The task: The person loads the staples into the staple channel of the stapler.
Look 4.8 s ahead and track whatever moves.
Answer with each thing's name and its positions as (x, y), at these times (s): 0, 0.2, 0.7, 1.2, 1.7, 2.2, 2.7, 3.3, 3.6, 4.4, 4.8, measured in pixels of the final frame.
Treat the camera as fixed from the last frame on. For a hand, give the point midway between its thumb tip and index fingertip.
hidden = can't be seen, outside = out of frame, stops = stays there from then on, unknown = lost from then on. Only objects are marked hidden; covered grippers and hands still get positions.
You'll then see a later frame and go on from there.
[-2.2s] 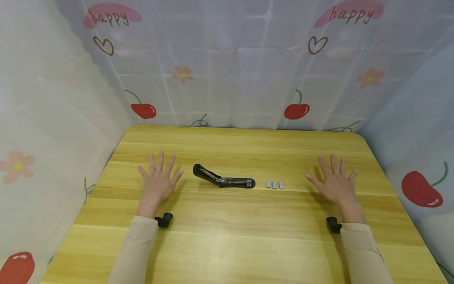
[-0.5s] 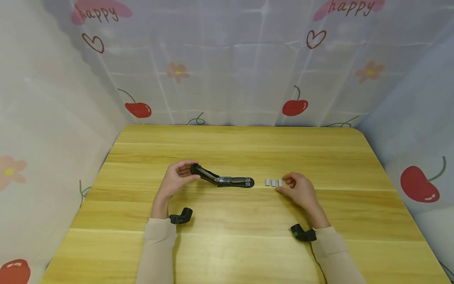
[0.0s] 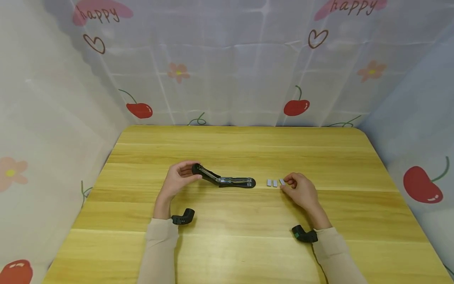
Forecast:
silver staple strip: (282, 182) (282, 182) (283, 179) (278, 174) (253, 171) (236, 174) (231, 178) (230, 179) stops
right hand: (285, 184) (286, 183) (288, 181) (282, 176) (257, 172) (240, 175) (234, 178) (234, 179) stops

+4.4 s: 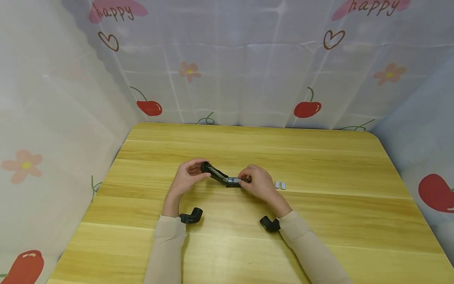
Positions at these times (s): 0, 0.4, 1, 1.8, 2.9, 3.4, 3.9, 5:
silver staple strip: (283, 185) (283, 185) (283, 185) (283, 185) (284, 185) (284, 184) (285, 181) (267, 172)
right hand: (240, 180) (239, 181) (240, 180) (285, 182) (286, 188) (289, 186) (290, 183) (272, 175)

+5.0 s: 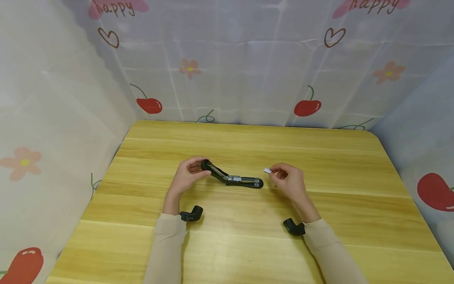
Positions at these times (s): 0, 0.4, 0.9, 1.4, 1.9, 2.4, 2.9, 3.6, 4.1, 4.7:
silver staple strip: (267, 170) (254, 172) (247, 176) (246, 179) stops
right hand: (272, 173) (258, 173) (251, 177) (250, 178) (249, 179) (248, 179) (247, 179) (251, 181) (272, 181) (278, 185)

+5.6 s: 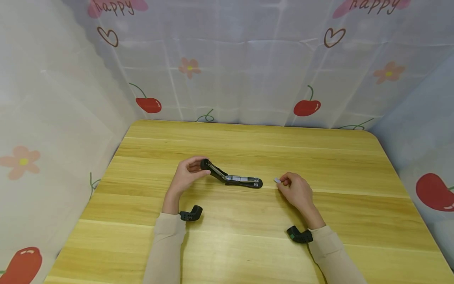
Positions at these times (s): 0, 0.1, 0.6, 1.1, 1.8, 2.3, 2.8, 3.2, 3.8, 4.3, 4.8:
silver staple strip: (277, 181) (277, 181) (278, 178) (277, 174) (269, 172) (257, 175) (251, 178) stops
right hand: (281, 183) (281, 183) (282, 180) (281, 176) (273, 173) (261, 175) (256, 178) (255, 179) (254, 180) (253, 180) (257, 181)

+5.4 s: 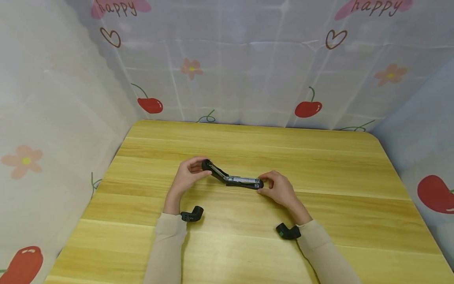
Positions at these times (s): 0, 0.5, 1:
left hand: (212, 166) (212, 165) (223, 163)

